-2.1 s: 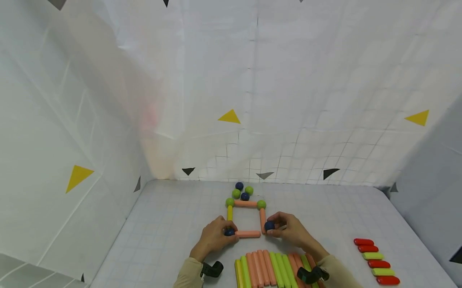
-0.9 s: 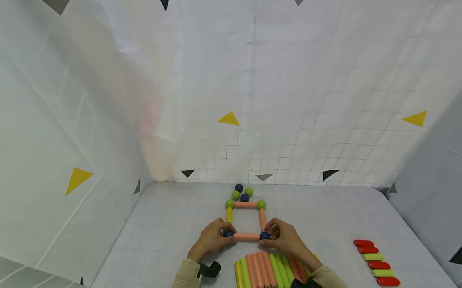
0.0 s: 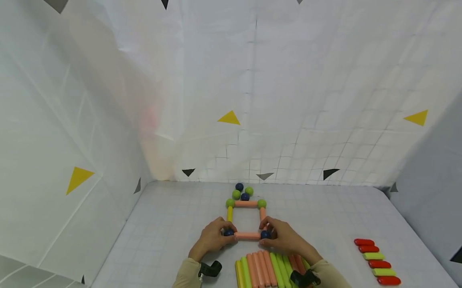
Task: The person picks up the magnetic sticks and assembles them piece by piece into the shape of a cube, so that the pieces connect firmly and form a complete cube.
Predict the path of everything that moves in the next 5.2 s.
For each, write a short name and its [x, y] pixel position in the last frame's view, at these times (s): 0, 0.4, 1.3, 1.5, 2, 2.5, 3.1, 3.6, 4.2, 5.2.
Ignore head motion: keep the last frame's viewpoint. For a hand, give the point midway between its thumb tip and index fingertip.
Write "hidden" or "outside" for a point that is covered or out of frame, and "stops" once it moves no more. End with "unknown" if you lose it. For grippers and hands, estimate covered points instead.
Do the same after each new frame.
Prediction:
long yellow magnetic stick: [239, 274] [239, 274] [239, 274] [239, 273] [239, 272] [236, 269] [244, 220] stops
left hand: [242, 237] [241, 231] [237, 231] [237, 231] [237, 231] [237, 231] [237, 231] [237, 232] [242, 228] [244, 227]
right hand: [265, 236] [265, 234] [243, 266] [241, 268] [240, 270] [236, 262] [256, 211] [252, 211] [253, 211] [284, 234]

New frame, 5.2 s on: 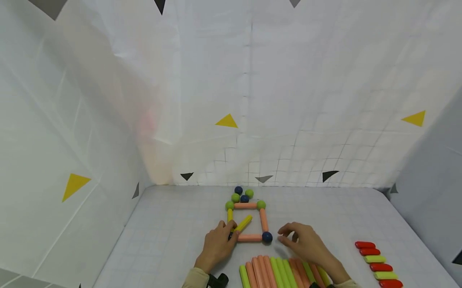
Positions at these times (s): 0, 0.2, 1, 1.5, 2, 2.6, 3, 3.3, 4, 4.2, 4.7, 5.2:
short red magnetic stick: [365, 245] [365, 245] hidden hidden [364, 243] [329, 224] [298, 215] [277, 212] [257, 212] [257, 212] [255, 212] [253, 212]
right hand: [284, 237] [308, 226] [353, 234] [363, 239] [358, 244] [332, 224] [301, 216] [280, 214] [261, 214] [261, 214] [259, 213] [255, 214]

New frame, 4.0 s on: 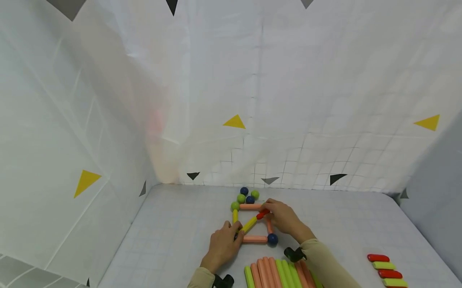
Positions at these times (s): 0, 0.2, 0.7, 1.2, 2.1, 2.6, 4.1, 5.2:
right hand: [267, 215] [266, 215] [264, 214] [261, 216] [266, 207] [267, 214] [264, 220] [240, 277]

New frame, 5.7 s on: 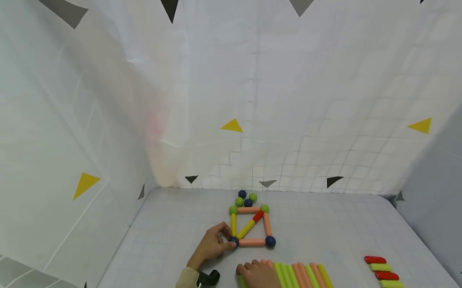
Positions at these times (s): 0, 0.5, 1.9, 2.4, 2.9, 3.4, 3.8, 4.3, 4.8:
lime green magnetic ball: [239, 202] [239, 202] [239, 202] [239, 202] [239, 202] [239, 202] [238, 201] [239, 197] [233, 211]

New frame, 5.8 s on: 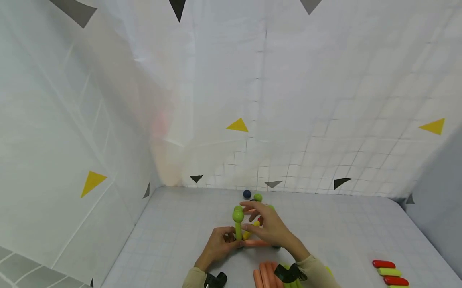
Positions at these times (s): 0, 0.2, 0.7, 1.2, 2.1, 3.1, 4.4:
long pink magnetic stick: [258, 279] [258, 279] [258, 279] [260, 279] [263, 280] [261, 219] [260, 219]
left hand: [248, 240] [248, 240] [247, 228] [250, 217] [249, 216] [250, 218] [256, 218]
right hand: [247, 217] [255, 226] [250, 273] [247, 284] [259, 285] [271, 216] [277, 204]

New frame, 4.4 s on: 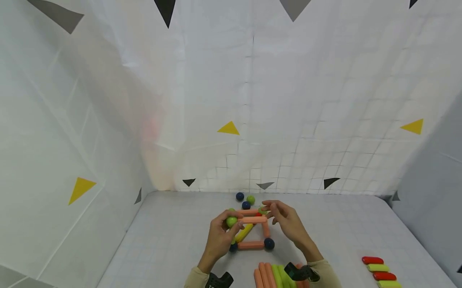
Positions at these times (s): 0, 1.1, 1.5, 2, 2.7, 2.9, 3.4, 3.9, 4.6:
lime green magnetic ball: [250, 200] [251, 199] [256, 197] [268, 207] [272, 218] stops
right hand: [269, 205] [252, 202] [258, 197] [269, 207] [274, 218] [275, 217] [276, 218] [289, 255] [286, 270]

